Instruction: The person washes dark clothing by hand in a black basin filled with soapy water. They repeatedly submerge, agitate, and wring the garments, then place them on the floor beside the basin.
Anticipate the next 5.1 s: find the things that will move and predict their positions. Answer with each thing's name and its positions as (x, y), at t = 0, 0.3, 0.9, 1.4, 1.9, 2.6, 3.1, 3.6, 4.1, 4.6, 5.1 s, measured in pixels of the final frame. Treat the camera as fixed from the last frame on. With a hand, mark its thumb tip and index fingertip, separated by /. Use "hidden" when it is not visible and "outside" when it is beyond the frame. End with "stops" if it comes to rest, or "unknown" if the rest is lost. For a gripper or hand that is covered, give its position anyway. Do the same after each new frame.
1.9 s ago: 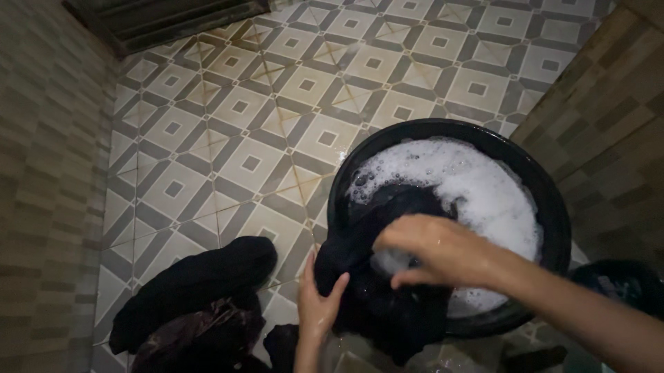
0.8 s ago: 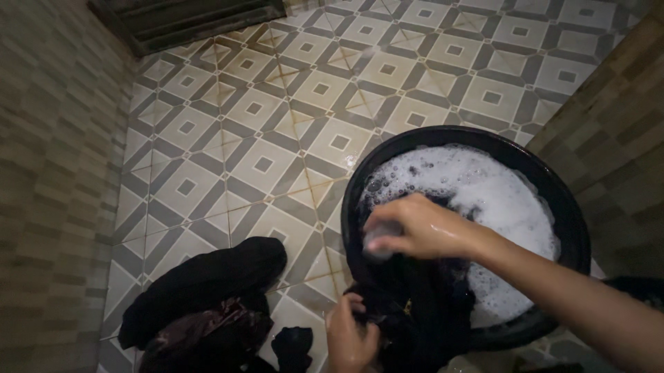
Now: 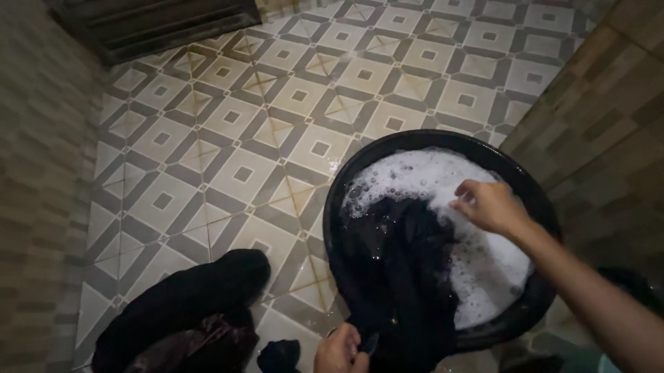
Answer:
clear plastic measuring cap: (452, 206) (374, 225) (376, 244) (367, 257) (370, 253) (371, 252) (363, 234) (369, 208) (395, 242) (526, 336) (542, 331)
dark wet garment: (407, 290) (406, 290) (408, 284) (407, 287) (408, 292) (409, 294) (403, 293) (406, 291) (411, 273) stops
left hand: (360, 349)/(354, 343) (362, 354)/(354, 348) (369, 348)/(359, 340) (349, 313)/(343, 299) (353, 309)/(346, 290) (355, 311)/(347, 292) (353, 311)/(345, 293) (352, 314)/(345, 295) (377, 256)/(348, 226) (529, 310)/(529, 312) (541, 307)/(557, 319)
right hand: (448, 203)/(454, 191) (375, 219)/(375, 206) (373, 232)/(376, 234) (359, 240)/(357, 236) (371, 240)/(365, 239) (364, 237)/(366, 236) (370, 217)/(375, 213) (367, 198)/(360, 188) (391, 231)/(386, 209) (636, 361)/(615, 348) (596, 349)/(575, 334)

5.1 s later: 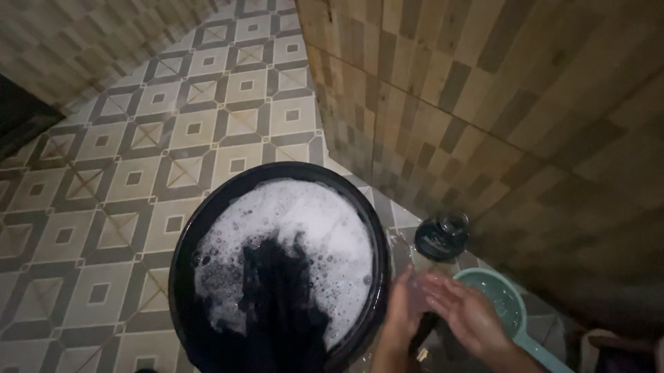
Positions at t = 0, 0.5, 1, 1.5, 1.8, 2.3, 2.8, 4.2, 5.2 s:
clear plastic measuring cap: (417, 290) (415, 268) (408, 262) (417, 281) (409, 266) (397, 265) (408, 270) (433, 267) (428, 259)
left hand: (408, 271)/(425, 273) (398, 253)/(420, 250) (391, 254)/(407, 256) (402, 274)/(414, 269) (422, 267)/(407, 252) (404, 255)/(397, 255) (392, 254)/(411, 252) (454, 274)/(439, 242) (408, 243)/(429, 239)
right hand: (452, 286)/(436, 280) (465, 264)/(464, 283) (460, 257)/(455, 251) (458, 275)/(439, 271) (479, 275)/(471, 270) (455, 263)/(431, 263) (488, 296)/(474, 292) (491, 288)/(481, 289) (499, 279)/(485, 276)

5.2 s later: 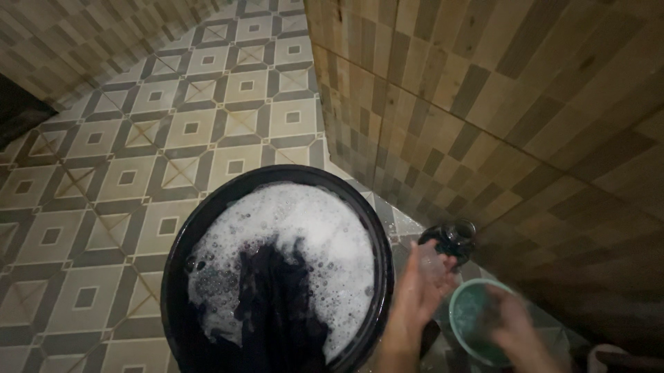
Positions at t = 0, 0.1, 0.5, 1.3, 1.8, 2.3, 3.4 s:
clear plastic measuring cap: (432, 264) (429, 259) (425, 252) (411, 225) (304, 157) (331, 182) (477, 221)
left hand: (411, 247)/(432, 244) (411, 247)/(430, 243) (410, 245)/(428, 245) (347, 242)/(364, 231) (324, 240)/(328, 230) (325, 214)/(329, 204) (471, 260)/(445, 213)
right hand: (501, 285)/(486, 282) (496, 295)/(483, 294) (460, 258)/(434, 256) (433, 240)/(425, 195) (301, 164)/(302, 142) (322, 196)/(331, 166) (483, 230)/(480, 203)

